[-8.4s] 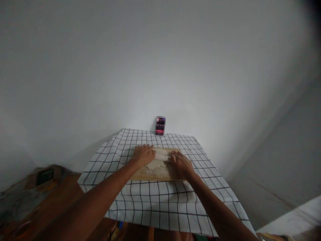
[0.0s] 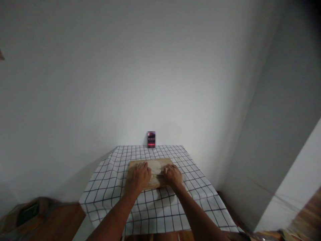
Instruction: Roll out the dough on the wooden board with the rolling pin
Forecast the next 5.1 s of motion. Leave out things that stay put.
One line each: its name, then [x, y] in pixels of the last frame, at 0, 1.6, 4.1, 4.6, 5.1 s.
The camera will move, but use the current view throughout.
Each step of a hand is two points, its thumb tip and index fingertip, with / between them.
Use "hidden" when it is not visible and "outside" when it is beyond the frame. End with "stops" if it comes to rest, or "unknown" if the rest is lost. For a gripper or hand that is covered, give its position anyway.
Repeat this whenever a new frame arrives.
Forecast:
wooden rolling pin: [156, 172] [158, 163] [159, 165] [159, 168] [159, 172]
right hand: [167, 168]/[165, 170] [165, 154]/[166, 157] [166, 160]/[165, 161] [166, 164]/[164, 163] [167, 167]/[165, 168]

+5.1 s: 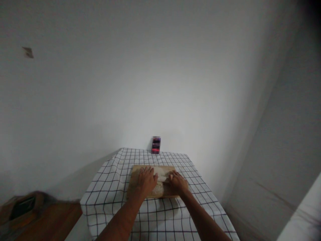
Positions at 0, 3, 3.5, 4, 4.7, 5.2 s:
wooden rolling pin: [162, 179] [158, 169] [158, 171] [159, 173] [158, 177] [158, 179]
right hand: [171, 175]/[169, 175] [166, 159]/[167, 162] unknown

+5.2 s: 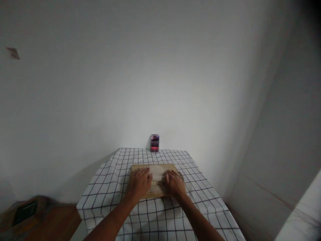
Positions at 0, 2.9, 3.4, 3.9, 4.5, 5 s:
wooden rolling pin: [158, 178] [159, 169] [159, 169] [159, 171] [159, 176] [159, 173]
left hand: [150, 174]/[151, 170] [153, 160]/[153, 159] [153, 160]/[152, 161] [152, 166]/[152, 167] [153, 171]/[152, 170] [153, 167]/[153, 169]

